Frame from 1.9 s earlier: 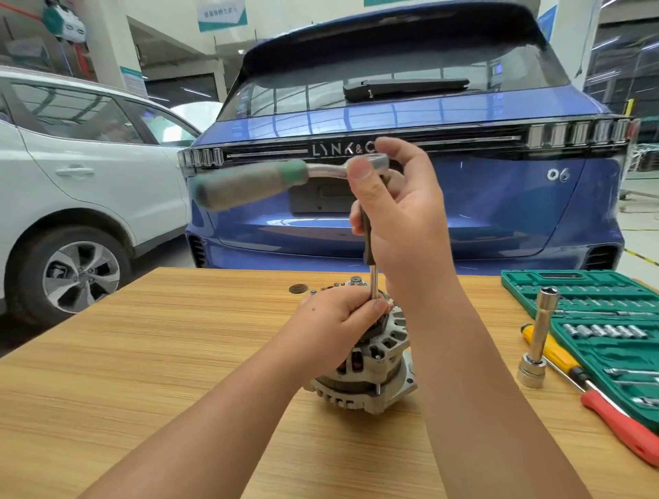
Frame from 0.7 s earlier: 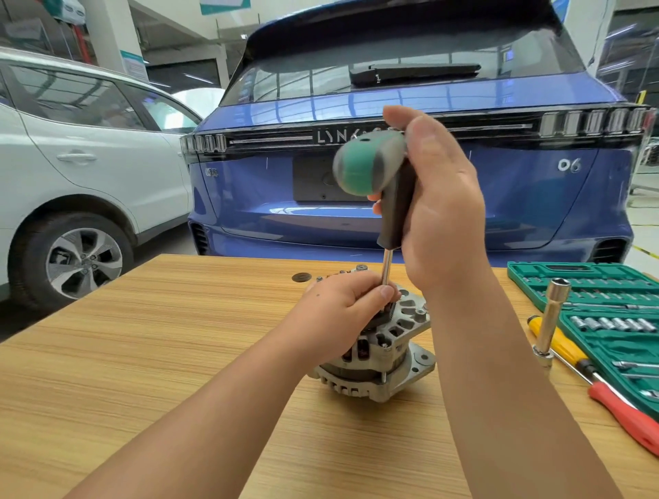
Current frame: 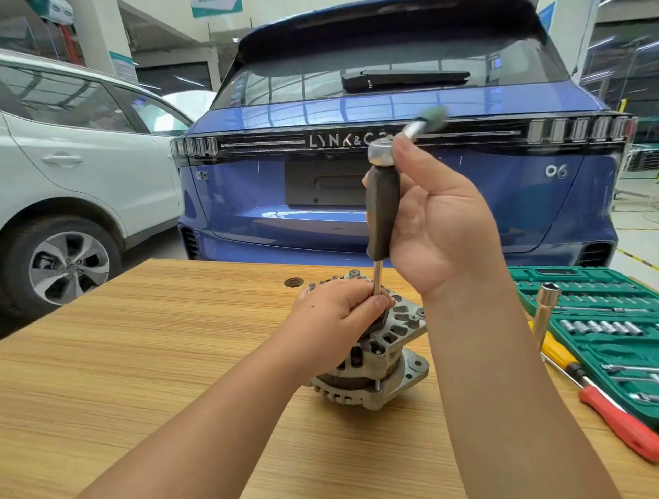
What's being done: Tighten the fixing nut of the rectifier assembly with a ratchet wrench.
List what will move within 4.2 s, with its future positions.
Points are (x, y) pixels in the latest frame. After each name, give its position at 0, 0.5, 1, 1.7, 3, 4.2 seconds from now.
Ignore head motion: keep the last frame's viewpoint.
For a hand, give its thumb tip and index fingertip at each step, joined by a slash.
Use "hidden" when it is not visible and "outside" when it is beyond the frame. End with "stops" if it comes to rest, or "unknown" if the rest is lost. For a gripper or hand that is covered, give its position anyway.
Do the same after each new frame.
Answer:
green-handled ratchet wrench with black socket extension: (382, 163) (383, 160) (415, 186) (380, 161) (380, 156) (378, 153)
left hand: (382, 291)/(391, 306) (381, 290)/(380, 315) (387, 292)/(389, 327) (382, 288)/(378, 316) (380, 284)/(380, 312) (379, 287)/(383, 313)
right hand: (394, 145)/(378, 145) (392, 166)/(366, 127) (410, 132)/(407, 143) (403, 141)/(367, 126) (424, 138)/(364, 116) (377, 169)/(373, 119)

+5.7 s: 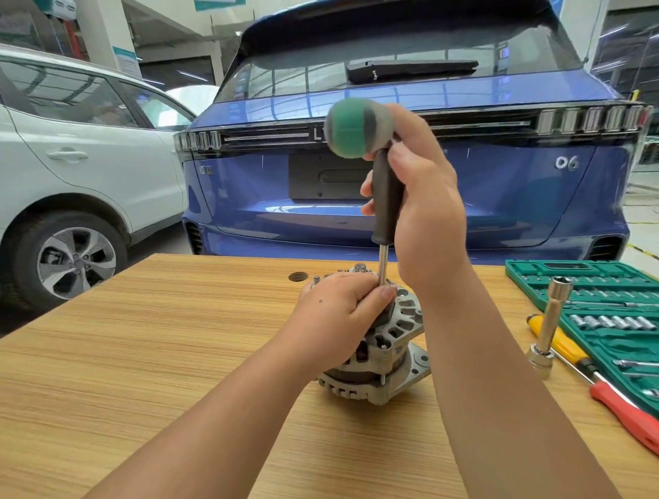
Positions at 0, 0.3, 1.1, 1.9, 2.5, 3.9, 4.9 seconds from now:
green-handled ratchet wrench with black socket extension: (383, 154) (420, 137) (374, 133) (406, 149) (397, 152) (369, 132) (417, 169)
right hand: (390, 147)/(361, 116) (387, 126)/(398, 123) (383, 150)/(366, 121) (420, 120)/(390, 130) (413, 129)/(385, 118) (385, 126)/(373, 114) (399, 125)/(406, 122)

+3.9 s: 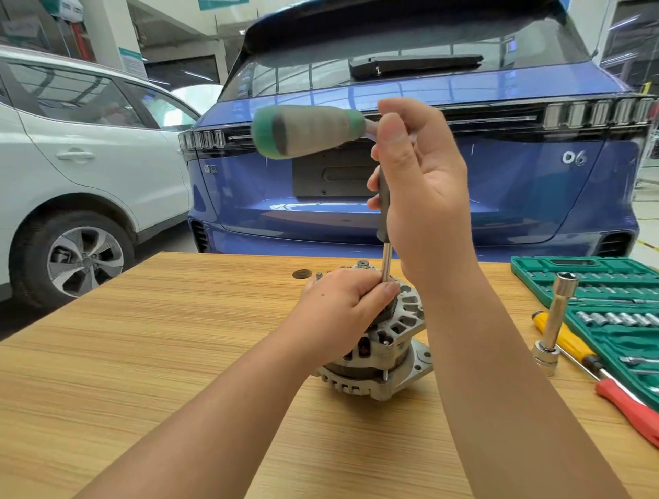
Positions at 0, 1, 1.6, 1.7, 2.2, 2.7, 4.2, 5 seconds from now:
green-handled ratchet wrench with black socket extension: (369, 128) (418, 164) (422, 147) (413, 143) (395, 142) (419, 134) (399, 144) (398, 144)
left hand: (391, 277)/(382, 311) (393, 281)/(398, 301) (390, 281)/(404, 290) (389, 280)/(403, 290) (389, 280)/(398, 295) (395, 282)/(383, 316) (391, 280)/(388, 307) (391, 284)/(393, 304)
right hand: (385, 121)/(373, 109) (400, 120)/(407, 117) (423, 120)/(432, 125) (409, 127)/(437, 122) (417, 120)/(371, 129) (385, 120)/(401, 119) (416, 120)/(380, 109) (401, 127)/(401, 122)

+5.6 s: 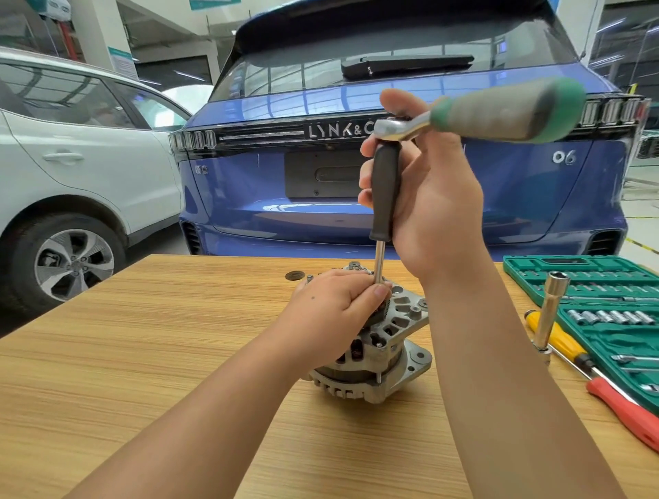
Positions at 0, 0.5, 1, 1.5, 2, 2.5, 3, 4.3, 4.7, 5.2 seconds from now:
green-handled ratchet wrench with black socket extension: (389, 136) (412, 147) (394, 131) (382, 153) (390, 130) (378, 135) (384, 155) (379, 140) (405, 154) (390, 134)
left hand: (381, 281)/(383, 299) (380, 281)/(394, 291) (381, 281)/(384, 298) (382, 281)/(385, 298) (381, 281)/(386, 298) (379, 279)/(381, 296) (382, 281)/(379, 302) (381, 281)/(376, 297) (381, 280)/(384, 295) (381, 280)/(377, 298)
right hand: (416, 119)/(375, 113) (417, 109)/(403, 128) (371, 145)/(378, 108) (387, 113)/(373, 126) (364, 149)/(376, 126) (421, 129)/(360, 98) (390, 116)/(371, 124) (401, 117)/(365, 126) (397, 125)/(393, 117) (416, 143)/(372, 104)

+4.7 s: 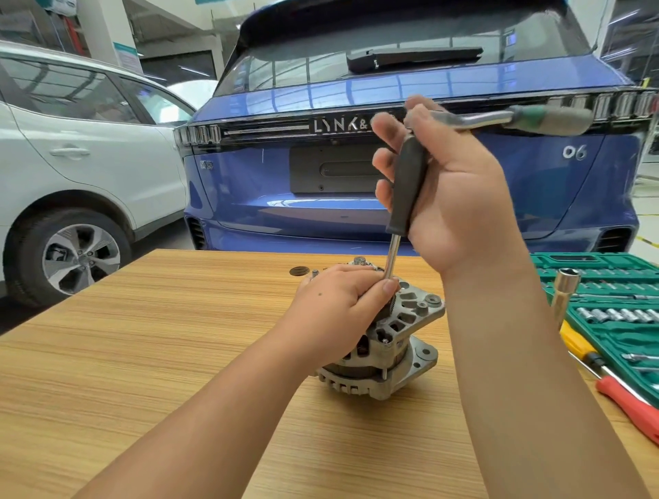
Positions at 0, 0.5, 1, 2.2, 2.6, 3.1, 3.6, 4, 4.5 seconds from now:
green-handled ratchet wrench with black socket extension: (414, 146) (400, 125) (417, 122) (392, 130) (409, 160) (392, 123) (389, 148) (397, 132) (382, 140)
right hand: (406, 116)/(402, 108) (427, 135)/(381, 94) (379, 112)/(397, 113) (413, 108)/(377, 108) (395, 118)/(392, 131) (383, 150)/(378, 99) (396, 111)/(385, 119) (404, 120)/(392, 118) (397, 121)/(360, 98)

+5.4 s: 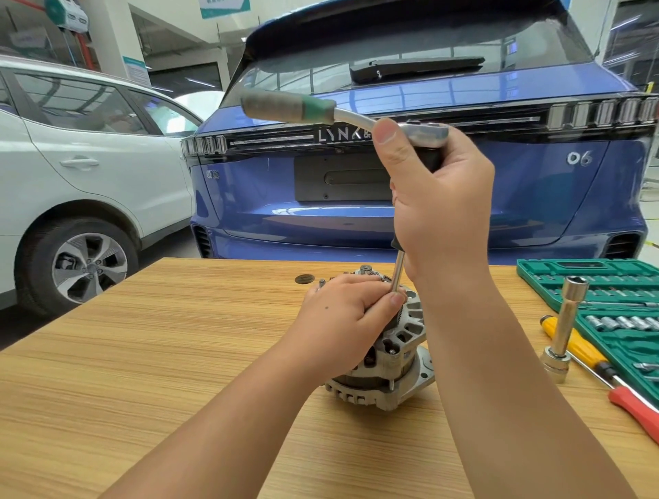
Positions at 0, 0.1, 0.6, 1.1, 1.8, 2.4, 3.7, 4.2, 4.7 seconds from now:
green-handled ratchet wrench with black socket extension: (420, 136) (422, 136) (377, 142) (375, 133) (415, 171) (391, 128) (381, 142) (344, 140) (393, 134)
left hand: (395, 289)/(403, 315) (396, 290)/(406, 322) (391, 288)/(407, 293) (395, 282)/(394, 309) (403, 286)/(401, 315) (397, 283)/(395, 317) (395, 280)/(394, 298) (394, 281)/(392, 305) (287, 261)/(308, 255)
right hand: (383, 121)/(394, 147) (386, 121)/(396, 146) (380, 119)/(336, 139) (380, 150)/(361, 142) (388, 136)/(381, 145) (404, 144)/(380, 131) (386, 112)/(384, 106) (338, 135)/(356, 162) (376, 145)/(375, 141)

